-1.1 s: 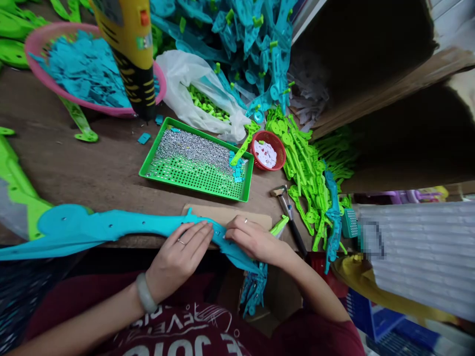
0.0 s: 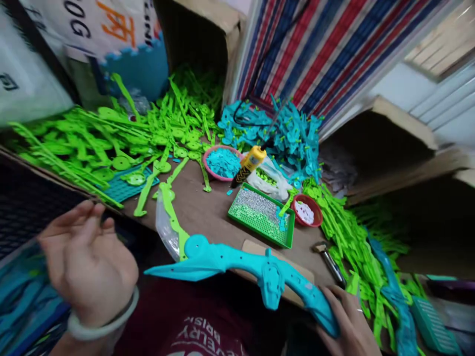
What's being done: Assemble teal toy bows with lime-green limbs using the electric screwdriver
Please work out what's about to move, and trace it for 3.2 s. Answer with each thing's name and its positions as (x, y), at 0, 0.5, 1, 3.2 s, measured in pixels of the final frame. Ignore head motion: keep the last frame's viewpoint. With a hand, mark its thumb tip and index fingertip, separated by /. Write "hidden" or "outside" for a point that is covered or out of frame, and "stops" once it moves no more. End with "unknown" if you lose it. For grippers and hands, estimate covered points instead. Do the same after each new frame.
teal toy bow with lime-green limbs: (269, 274) (329, 307) (327, 333) (111, 282)
left hand: (82, 227)/(60, 204) outside outside (85, 196)/(90, 181)
right hand: (321, 317)/(318, 288) (385, 322)/(365, 285) (367, 310)/(356, 282) outside

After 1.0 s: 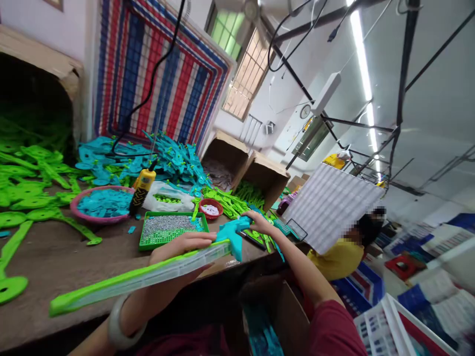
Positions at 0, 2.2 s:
teal toy bow with lime-green limbs: (230, 238) (51, 284)
left hand: (207, 256)/(211, 244) outside
right hand: (249, 225)/(241, 216) (199, 229)/(196, 236)

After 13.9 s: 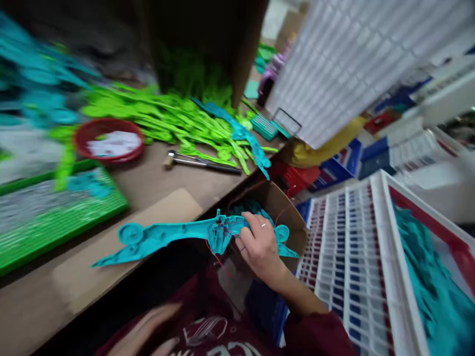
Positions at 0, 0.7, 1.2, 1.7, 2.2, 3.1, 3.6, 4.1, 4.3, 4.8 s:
teal bow half-shell with wires: (218, 232) (110, 207) (93, 230) (110, 190) (134, 197) (103, 230) (120, 238) (96, 220) stops
left hand: (195, 302)/(189, 270) outside unknown
right hand: (241, 232)/(241, 237) (156, 196)/(132, 184) (140, 211)/(107, 203) (138, 207)/(142, 185) (126, 208)/(145, 204) (141, 231)/(148, 214) (141, 225)/(139, 213) (20, 261)/outside outside unknown

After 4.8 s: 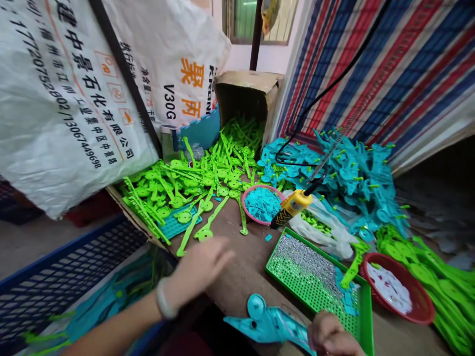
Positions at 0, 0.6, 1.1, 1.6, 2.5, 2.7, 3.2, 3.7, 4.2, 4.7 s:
lime-green bow limb with round end: (193, 224) (218, 257) (272, 295) (249, 295) (244, 277) (254, 290) (267, 309) (264, 305) (263, 309) (268, 319)
left hand: (232, 255)/(232, 251) (203, 254)/(212, 250) (270, 315)/(275, 298) (253, 313)/(259, 293) (256, 316)/(253, 307) (248, 311)/(255, 302) (254, 328)/(256, 310) (256, 329)/(255, 306) (254, 328)/(259, 317) (264, 336)/(262, 326)

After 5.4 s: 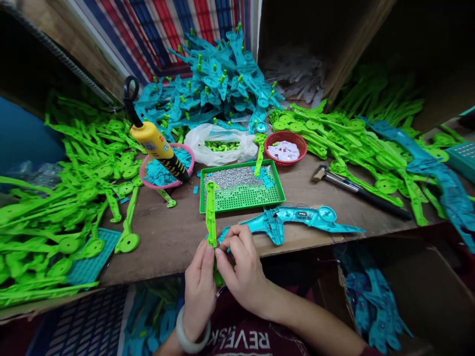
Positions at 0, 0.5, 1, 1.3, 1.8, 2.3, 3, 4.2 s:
lime-green bow limb with round end: (212, 229) (189, 218) (185, 210) (181, 210) (208, 235) (223, 243) (232, 239) (240, 242)
left hand: (213, 245)/(221, 243) (188, 228)/(198, 221) (186, 232)/(196, 231) (183, 225)/(196, 223) (204, 249)/(215, 232) (218, 263)/(224, 233) (234, 252)/(240, 228) (239, 250)/(247, 237)
right hand: (221, 248)/(221, 255) (210, 251)/(210, 240) (208, 258)/(214, 270) (211, 262)/(214, 262) (242, 245)/(233, 242) (234, 239)/(230, 241) (240, 234)/(237, 240) (249, 245)/(240, 244)

